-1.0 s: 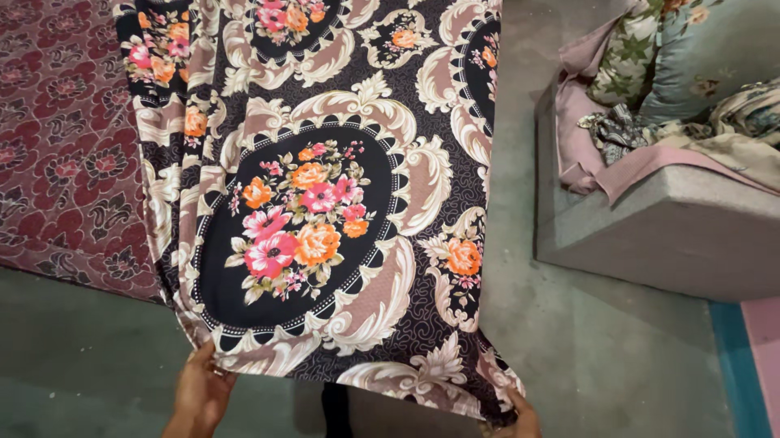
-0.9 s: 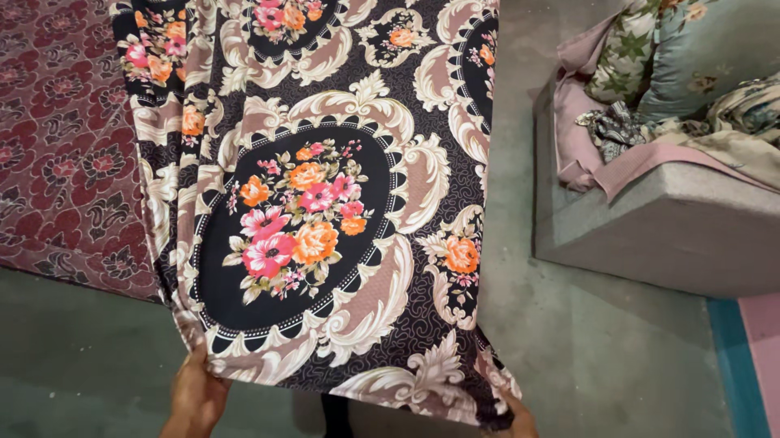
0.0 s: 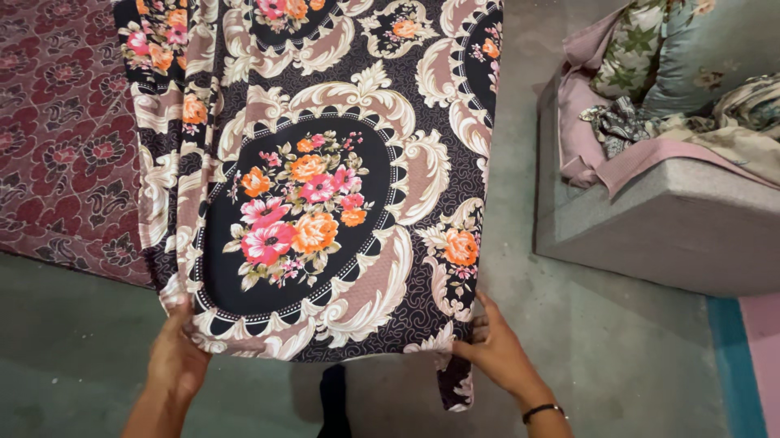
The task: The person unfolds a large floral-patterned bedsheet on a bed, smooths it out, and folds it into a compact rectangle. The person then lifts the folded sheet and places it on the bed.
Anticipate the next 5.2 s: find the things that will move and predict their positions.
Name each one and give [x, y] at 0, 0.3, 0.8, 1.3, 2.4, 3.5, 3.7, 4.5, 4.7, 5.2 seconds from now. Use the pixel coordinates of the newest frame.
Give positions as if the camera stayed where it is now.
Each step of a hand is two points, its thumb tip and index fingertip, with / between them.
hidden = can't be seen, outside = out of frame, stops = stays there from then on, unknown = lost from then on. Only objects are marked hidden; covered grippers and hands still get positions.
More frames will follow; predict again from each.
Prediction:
black floral-patterned bedsheet: [317, 176] [316, 175] [325, 194] [323, 172] [292, 137] [273, 141] [278, 141] [227, 128] [228, 127] [248, 143]
left hand: [184, 298]/[195, 288] [172, 304]/[182, 298] [204, 349]/[210, 351] [189, 295]/[188, 292] [126, 241]/[149, 239] [58, 245]/[67, 256] [76, 271]/[86, 282] [1, 169]/[47, 160] outside/[9, 121] outside
right hand: [452, 347]/[478, 288] [467, 359]/[471, 313] [478, 396]/[477, 372] [462, 295]/[477, 262] [244, 224]/[257, 221] [247, 220]/[275, 193] [241, 208]/[264, 184] [128, 194]/[158, 174] [129, 196]/[160, 175] [129, 189]/[156, 173]

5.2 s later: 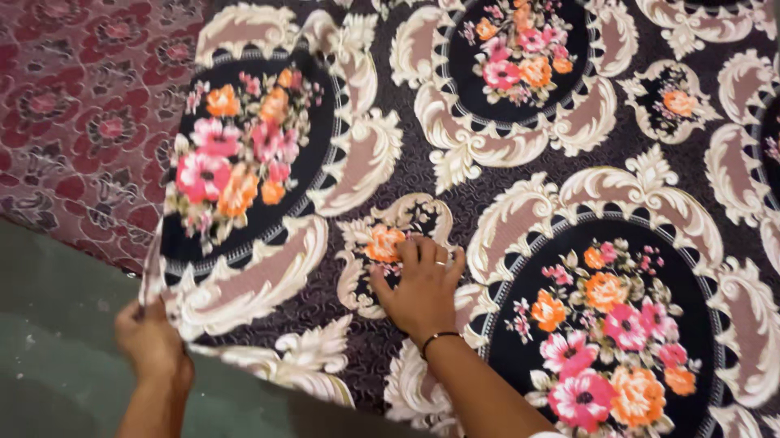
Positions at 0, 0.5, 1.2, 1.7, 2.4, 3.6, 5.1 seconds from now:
black floral-patterned bedsheet: [487, 209] [470, 194] [442, 156] [412, 103] [390, 89] [322, 66] [226, 81]
left hand: [160, 291]/[154, 288] [153, 210]/[152, 215] [171, 197]/[193, 217] [155, 115]/[195, 129] [169, 125]/[204, 138] outside/[43, 58] outside
right hand: [374, 267]/[400, 247] [381, 259]/[403, 247] [391, 214]/[412, 221] [405, 226]/[418, 235] [284, 151]/[309, 110] [231, 163]/[258, 133] [124, 141]/[146, 110]

